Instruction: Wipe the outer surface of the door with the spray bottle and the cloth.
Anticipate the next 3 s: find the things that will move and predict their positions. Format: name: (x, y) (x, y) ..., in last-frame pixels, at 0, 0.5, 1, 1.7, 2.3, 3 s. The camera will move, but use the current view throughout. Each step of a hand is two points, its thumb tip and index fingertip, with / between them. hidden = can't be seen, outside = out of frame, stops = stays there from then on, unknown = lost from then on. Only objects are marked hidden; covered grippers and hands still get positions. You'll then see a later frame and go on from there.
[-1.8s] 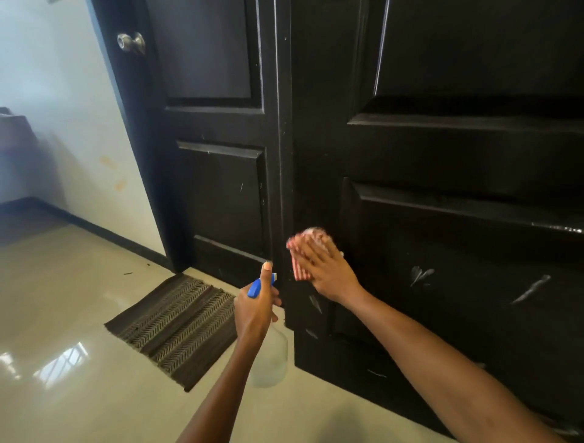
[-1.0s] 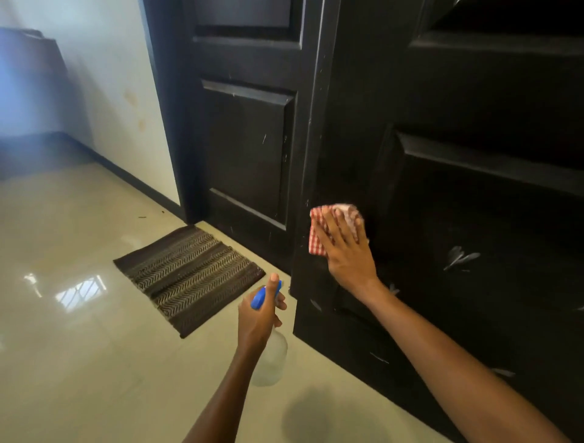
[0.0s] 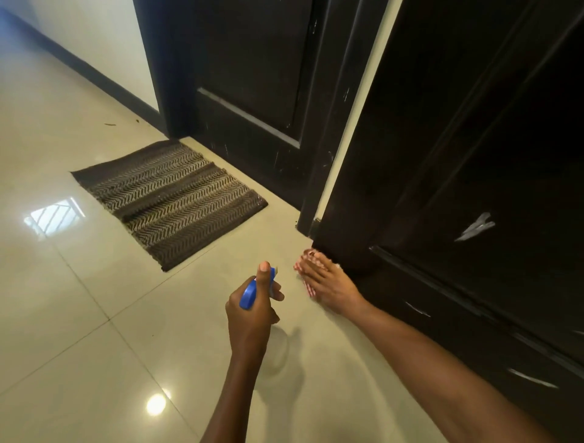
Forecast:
translucent spray bottle with blue trigger head: (266, 332) (290, 364) (334, 364) (353, 400) (370, 394) (381, 378)
red and white checkered cloth: (313, 270) (376, 321) (385, 281) (400, 310) (405, 305) (398, 327)
left hand: (261, 267)/(281, 283) (293, 289)/(306, 310) (336, 284)/(345, 306) (365, 320)/(368, 343) (386, 318)/(386, 338) (399, 316)/(398, 331)
right hand: (315, 284)/(299, 262) (394, 338)/(364, 324) (404, 304)/(373, 276) (414, 329)/(387, 308) (421, 329)/(394, 307) (416, 357)/(384, 334)

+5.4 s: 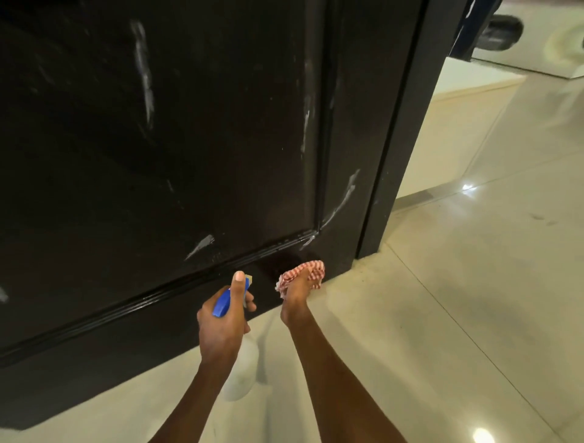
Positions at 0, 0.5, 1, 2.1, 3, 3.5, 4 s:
translucent spray bottle with blue trigger head: (238, 349) (254, 324) (266, 315) (235, 257) (218, 170) (235, 249) (154, 268)
red and white checkered cloth: (301, 276) (320, 272) (338, 267) (353, 159) outside (347, 45) (303, 122)
left hand: (236, 276)/(252, 296) (254, 253)/(269, 277) (267, 248)/(279, 269) (232, 153)/(257, 183) outside/(252, 78) (232, 114)/(258, 165) (101, 102)/(175, 189)

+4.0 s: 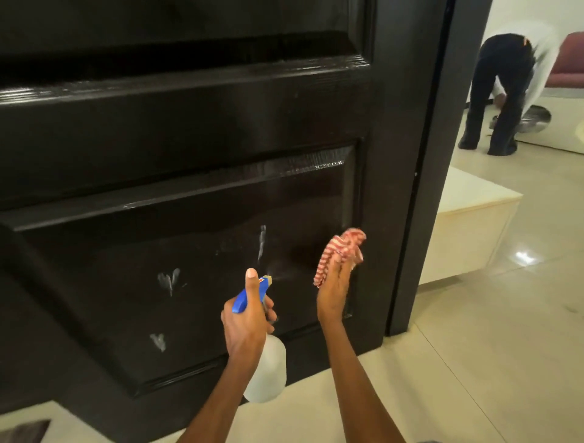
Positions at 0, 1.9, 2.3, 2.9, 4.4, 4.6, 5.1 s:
translucent spray bottle with blue trigger head: (265, 349) (217, 334) (200, 348) (153, 386) outside outside outside
red and white checkered cloth: (339, 254) hidden (328, 251) (267, 255) (120, 305) (153, 355) (144, 344)
left hand: (252, 272)/(271, 303) (196, 252)/(224, 269) (176, 268)/(206, 280) (121, 312)/(152, 317) (8, 373)/(61, 369) (9, 396)/(58, 388) (18, 420)/(60, 415)

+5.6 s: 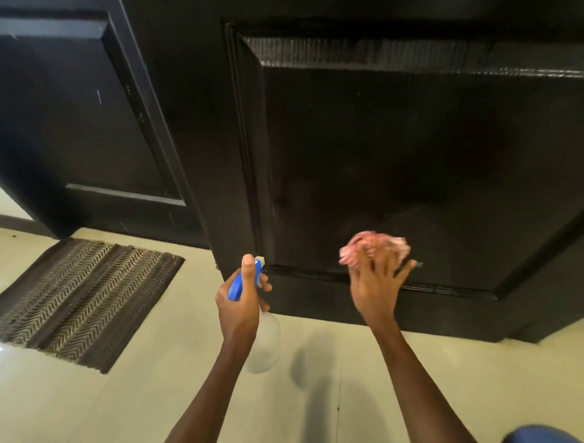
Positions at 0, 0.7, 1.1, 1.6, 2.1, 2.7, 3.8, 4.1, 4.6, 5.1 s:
translucent spray bottle with blue trigger head: (259, 324) (287, 302) (303, 294) (308, 319) (325, 328) (301, 307) (356, 319) (380, 320) (446, 330) (467, 307)
red and white checkered cloth: (373, 248) (458, 209) (335, 224) (409, 273) (427, 281) (302, 278) (476, 296) (502, 291) (568, 263) outside
left hand: (247, 260)/(263, 269) (276, 237)/(291, 246) (290, 229)/(307, 241) (302, 253)/(316, 265) (324, 267)/(336, 277) (295, 249)/(300, 255) (360, 256)/(369, 278) (391, 257)/(394, 266) (467, 266)/(465, 278) (483, 240)/(476, 262)
right hand: (356, 262)/(366, 240) (423, 209)/(464, 197) (332, 246)/(322, 220) (398, 261)/(424, 272) (420, 274)/(443, 286) (287, 299)/(292, 272) (473, 287)/(488, 300) (503, 277)/(521, 297) (559, 255)/outside outside

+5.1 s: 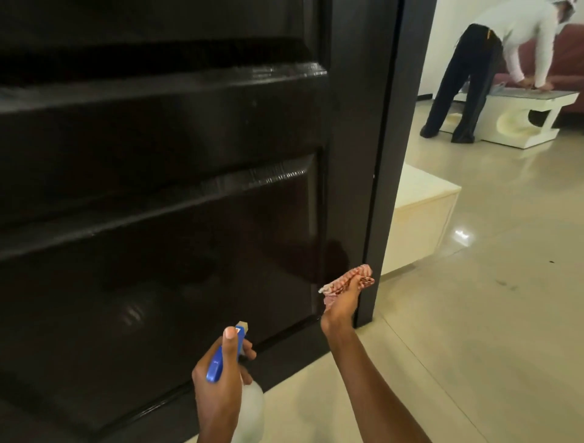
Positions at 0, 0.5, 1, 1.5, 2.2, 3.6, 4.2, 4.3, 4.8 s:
red and white checkered cloth: (347, 284) (277, 113) hidden hidden hidden hidden hidden hidden hidden
right hand: (357, 276)/(353, 277) (313, 30)/(268, 114) unknown

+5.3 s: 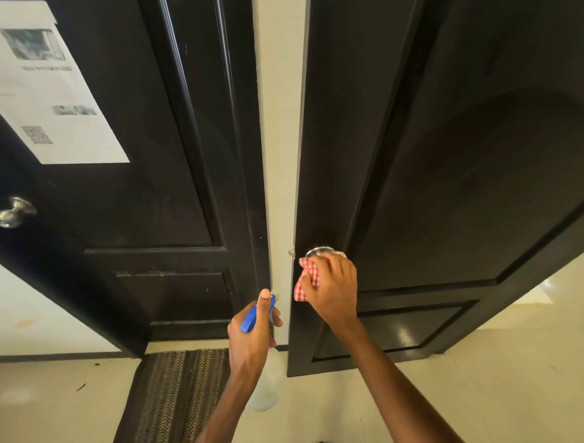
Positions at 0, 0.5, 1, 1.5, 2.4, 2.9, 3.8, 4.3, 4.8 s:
translucent spray bottle with blue trigger head: (263, 362) (261, 365) (263, 361) (270, 367) (268, 357) (268, 356) (284, 361) (274, 363) (278, 354)
red and white checkered cloth: (312, 276) (312, 275) (324, 283) (338, 271) (340, 269) (333, 281) (346, 286) (336, 261) (325, 252)
left hand: (263, 295)/(278, 304) (262, 298)/(277, 311) (264, 292)/(279, 311) (273, 297)/(287, 316) (267, 291)/(281, 307) (265, 290)/(280, 306) (282, 292)/(296, 309) (269, 294)/(284, 311) (274, 286)/(290, 299)
right hand: (305, 276)/(316, 260) (308, 273)/(326, 258) (331, 277)/(321, 270) (304, 285)/(302, 273) (346, 257)/(357, 246) (331, 284)/(332, 259) (350, 281)/(347, 266) (318, 264)/(327, 247) (325, 259)/(321, 249)

